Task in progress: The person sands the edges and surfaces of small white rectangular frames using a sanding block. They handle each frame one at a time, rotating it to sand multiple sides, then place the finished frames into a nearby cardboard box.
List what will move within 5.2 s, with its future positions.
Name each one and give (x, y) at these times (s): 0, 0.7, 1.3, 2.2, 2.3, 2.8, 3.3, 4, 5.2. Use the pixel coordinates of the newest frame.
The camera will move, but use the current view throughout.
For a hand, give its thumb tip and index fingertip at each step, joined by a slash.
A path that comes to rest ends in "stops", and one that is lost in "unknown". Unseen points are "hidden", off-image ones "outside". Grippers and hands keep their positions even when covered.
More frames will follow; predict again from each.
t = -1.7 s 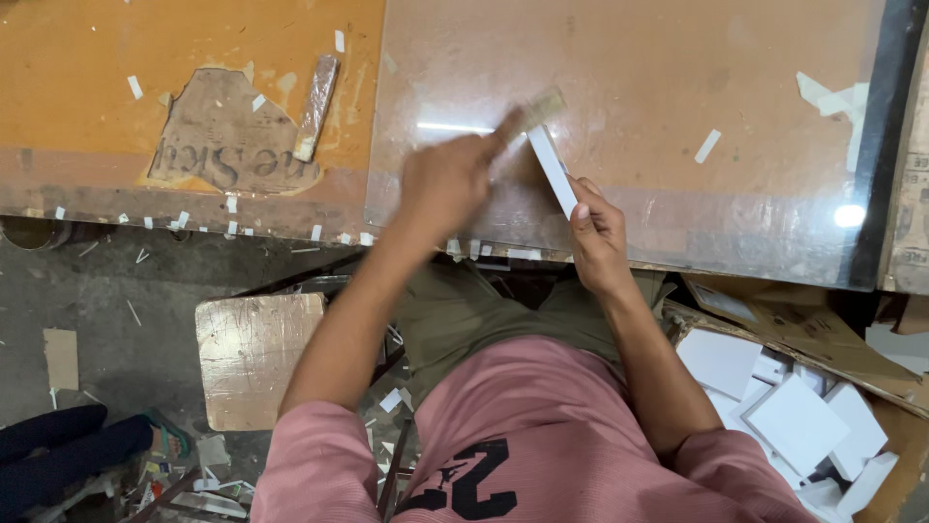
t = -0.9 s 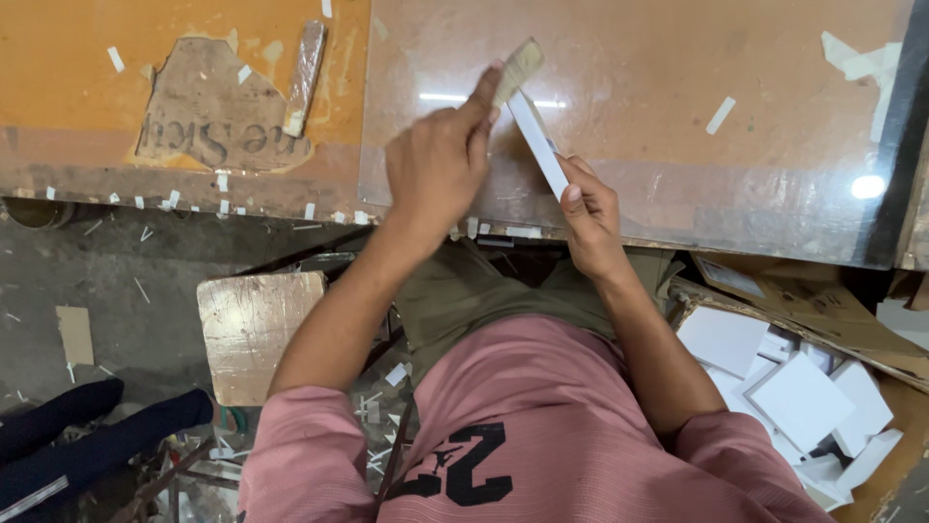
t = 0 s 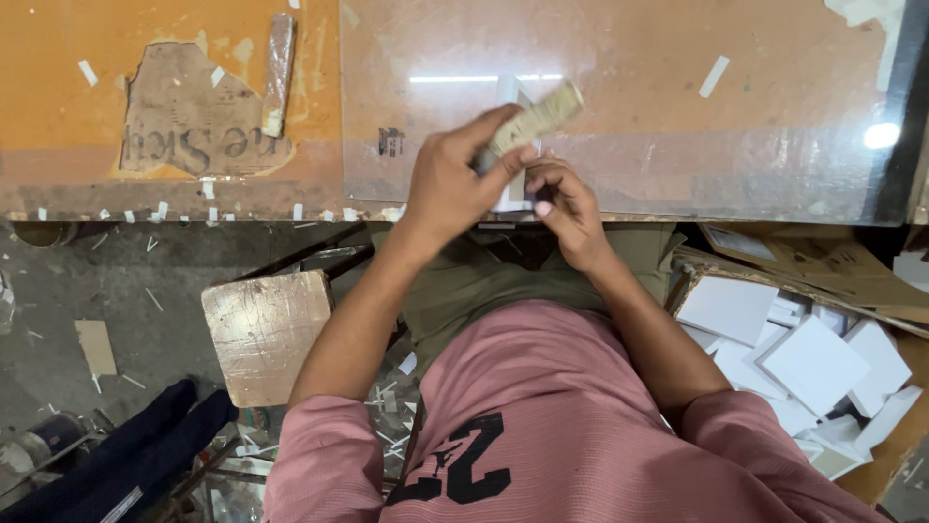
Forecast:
flat beige sanding block: (530, 125) (561, 168) (536, 109) (466, 61) (508, 108) (534, 185) (541, 85) (568, 129) (524, 62)
small white square frame: (514, 145) (544, 128) (553, 142) (540, 153) (530, 167) (537, 157) (543, 165) (559, 155) (537, 139)
left hand: (531, 155)/(520, 112) (524, 195)/(543, 162) (501, 146)/(524, 111) (470, 90)/(468, 52) (508, 150)/(514, 98) (527, 222)/(529, 155) (514, 114)/(523, 71) (523, 159)/(542, 124) (506, 99)/(510, 56)
right hand: (535, 203)/(530, 184) (556, 199)/(559, 140) (567, 199)/(560, 145) (539, 230)/(554, 140) (522, 236)/(547, 140) (555, 258)/(543, 142) (536, 238)/(539, 138) (587, 222)/(546, 141) (548, 193)/(555, 195)

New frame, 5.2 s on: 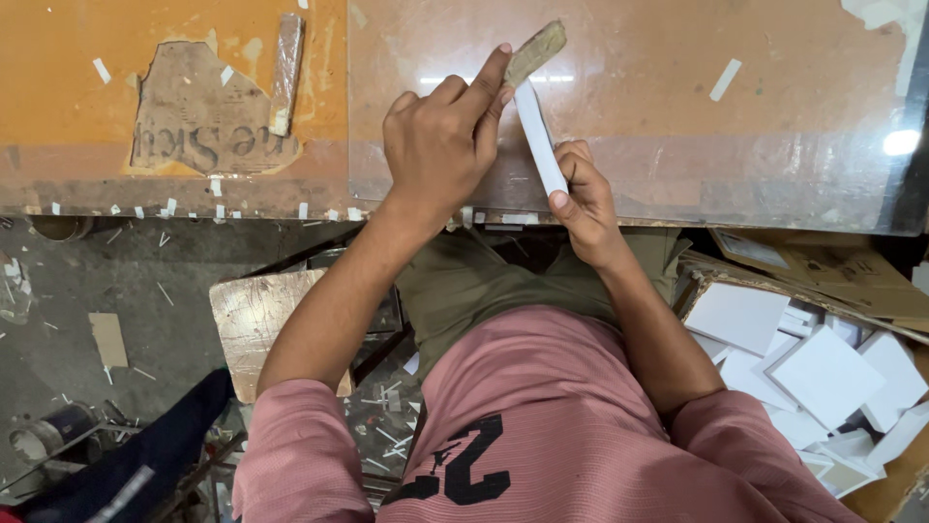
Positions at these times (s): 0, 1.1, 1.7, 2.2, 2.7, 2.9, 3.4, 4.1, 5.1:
flat beige sanding block: (525, 61) (502, 96) (455, 198) (475, 84) (474, 196) (460, 149) (486, 60) (488, 44) (451, 122)
small white square frame: (540, 139) (558, 108) (534, 109) (551, 112) (546, 114) (539, 106) (539, 101) (547, 69) (572, 100)
left hand: (508, 99)/(511, 56) (480, 113)/(494, 92) (438, 204)/(460, 190) (455, 95)/(470, 63) (449, 216)/(470, 183) (440, 172)/(450, 133) (469, 78)/(483, 50) (464, 62)/(478, 31) (443, 140)/(442, 109)
right hand: (551, 194)/(560, 196) (513, 184)/(531, 163) (540, 186)/(547, 162) (529, 190)/(527, 152) (537, 188)/(580, 149) (500, 163)/(545, 128) (535, 167)/(542, 147) (577, 152)/(587, 68) (525, 160)/(560, 108)

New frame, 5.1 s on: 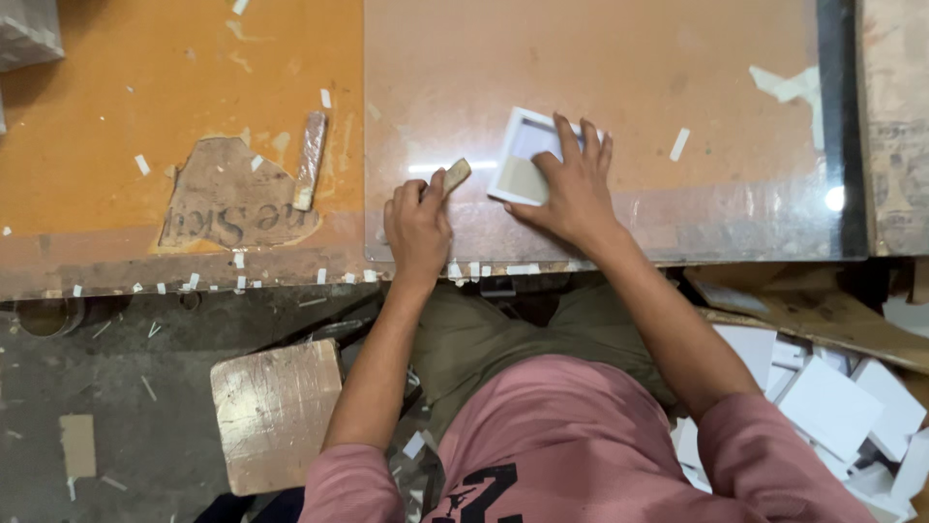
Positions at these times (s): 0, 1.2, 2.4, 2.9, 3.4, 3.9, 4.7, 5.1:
flat beige sanding block: (447, 182) (482, 195) hidden hidden (663, 147) (665, 125) (684, 114) (691, 108)
small white square frame: (544, 160) (871, 451) stops
left hand: (441, 197)/(440, 171) (501, 197)/(475, 153) (563, 167)/(561, 164) (557, 171)/(558, 170) (545, 175)/(552, 167) (534, 175)/(545, 161) (537, 175)/(546, 158) (539, 170)/(545, 155)
right hand: (512, 208)/(536, 166) (837, 368)/(884, 364) unknown

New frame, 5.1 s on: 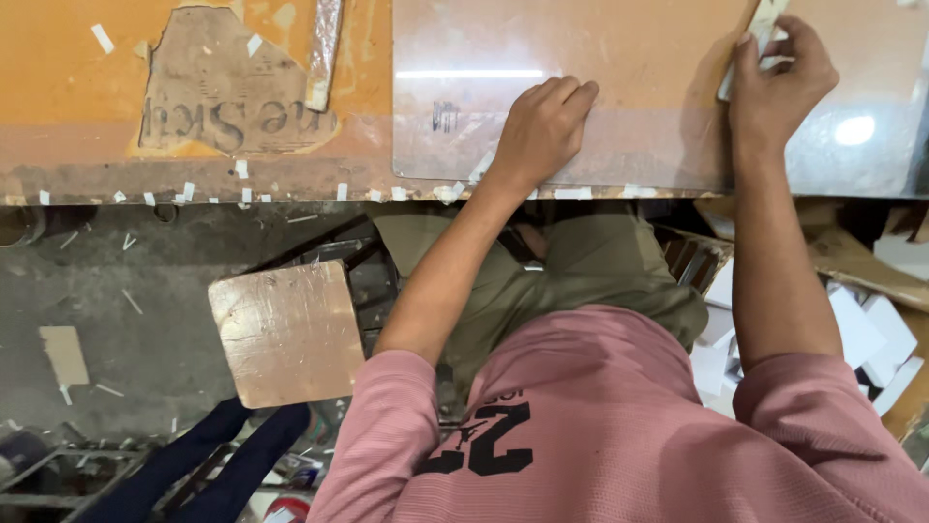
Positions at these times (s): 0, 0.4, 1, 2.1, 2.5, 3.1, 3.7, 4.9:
flat beige sanding block: (753, 41) (779, 9) (781, 5) (736, 25) (741, 21) (744, 0) outside outside
small white square frame: hidden hidden hidden hidden (587, 183) (652, 222) outside (651, 2)
left hand: (583, 101)/(592, 83) (572, 233)/(580, 220) (530, 157)/(528, 155) (509, 114)/(512, 111) (556, 162)/(564, 158) (622, 229)/(624, 198) outside outside
right hand: (755, 51)/(777, 21) (763, 31)/(790, 14) (766, 26)/(795, 7) (734, 21)/(757, 8) (740, 17)/(763, 3) (734, 20)/(756, 6) (730, 17)/outside (745, 7)/outside

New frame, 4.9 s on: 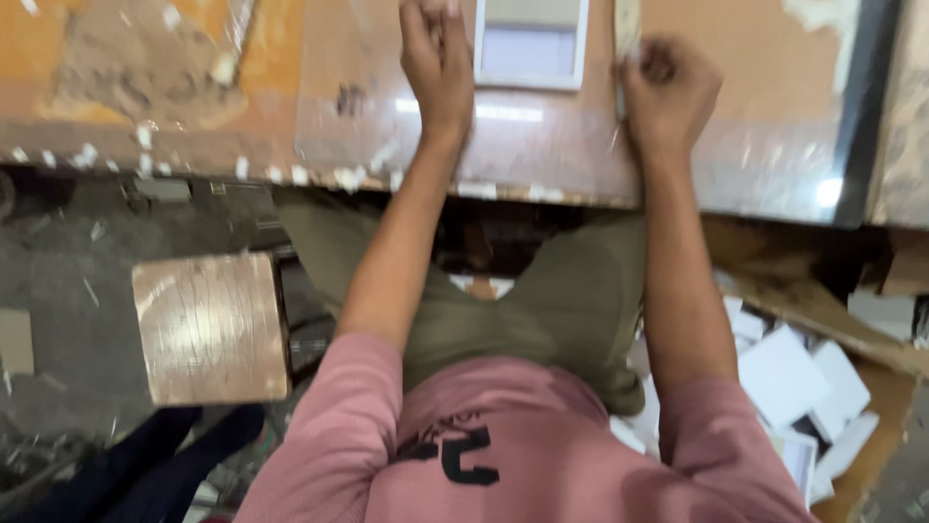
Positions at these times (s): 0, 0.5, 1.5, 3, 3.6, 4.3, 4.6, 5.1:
flat beige sanding block: (626, 44) (625, 79) (634, 31) outside (458, 80) (446, 40) (451, 74) (416, 53)
small white square frame: (530, 39) (530, 39) (530, 39) (522, 40) (509, 28) (507, 83) (507, 72) (502, 62)
left hand: (450, 15)/(448, 10) (451, 31)/(460, 69) (451, 17)/(457, 4) outside (444, 98)/(469, 53) (421, 51)/(433, 24) (439, 93)/(463, 67) (395, 76)/(410, 50)
right hand: (626, 59)/(641, 53) (628, 61)/(642, 61) (639, 56)/(655, 48) (477, 116)/(497, 103) (476, 121)/(488, 97) (528, 142)/(543, 124) (518, 141)/(536, 121) (466, 122)/(513, 30)

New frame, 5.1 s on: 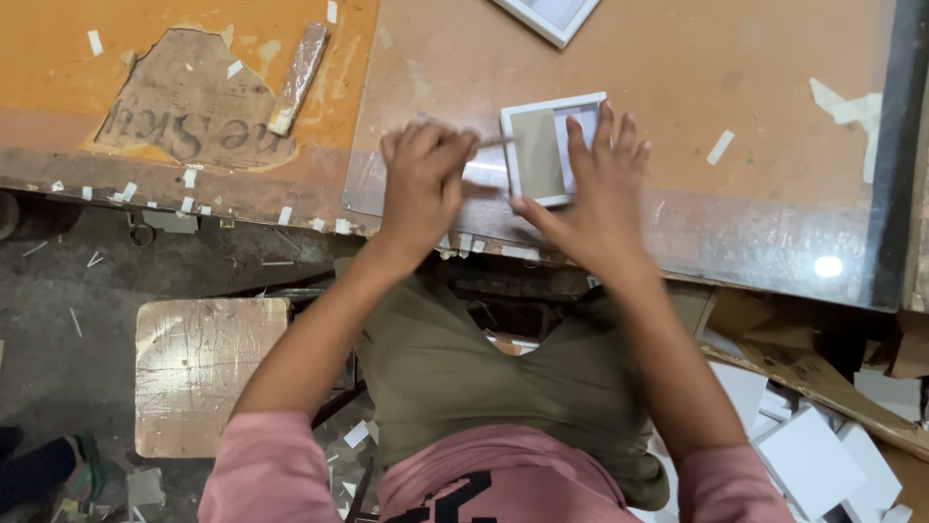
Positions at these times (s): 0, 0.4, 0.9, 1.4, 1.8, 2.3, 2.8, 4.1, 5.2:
flat beige sanding block: (482, 144) (512, 109) (471, 205) (517, 96) (488, 167) (452, 126) (547, 104) (554, 204) (540, 220)
small white square frame: (557, 151) (543, 167) (543, 169) (558, 139) (555, 142) (532, 111) (546, 170) (539, 155) (539, 195)
left hand: (460, 162)/(477, 141) (504, 128)/(509, 107) (455, 207)/(479, 191) (490, 109)/(511, 90) (470, 173)/(488, 160) (443, 148)/(443, 101) (530, 118)/(553, 62) (530, 211)/(563, 172) (536, 247)/(558, 170)
right hand: (520, 202)/(569, 124) (537, 233)/(536, 156) (550, 232)/(548, 174) (552, 213)/(556, 165) (550, 203)/(554, 163) (519, 151)/(530, 142) (586, 117)/(524, 140) (547, 222)/(528, 189) (573, 256)/(531, 213)

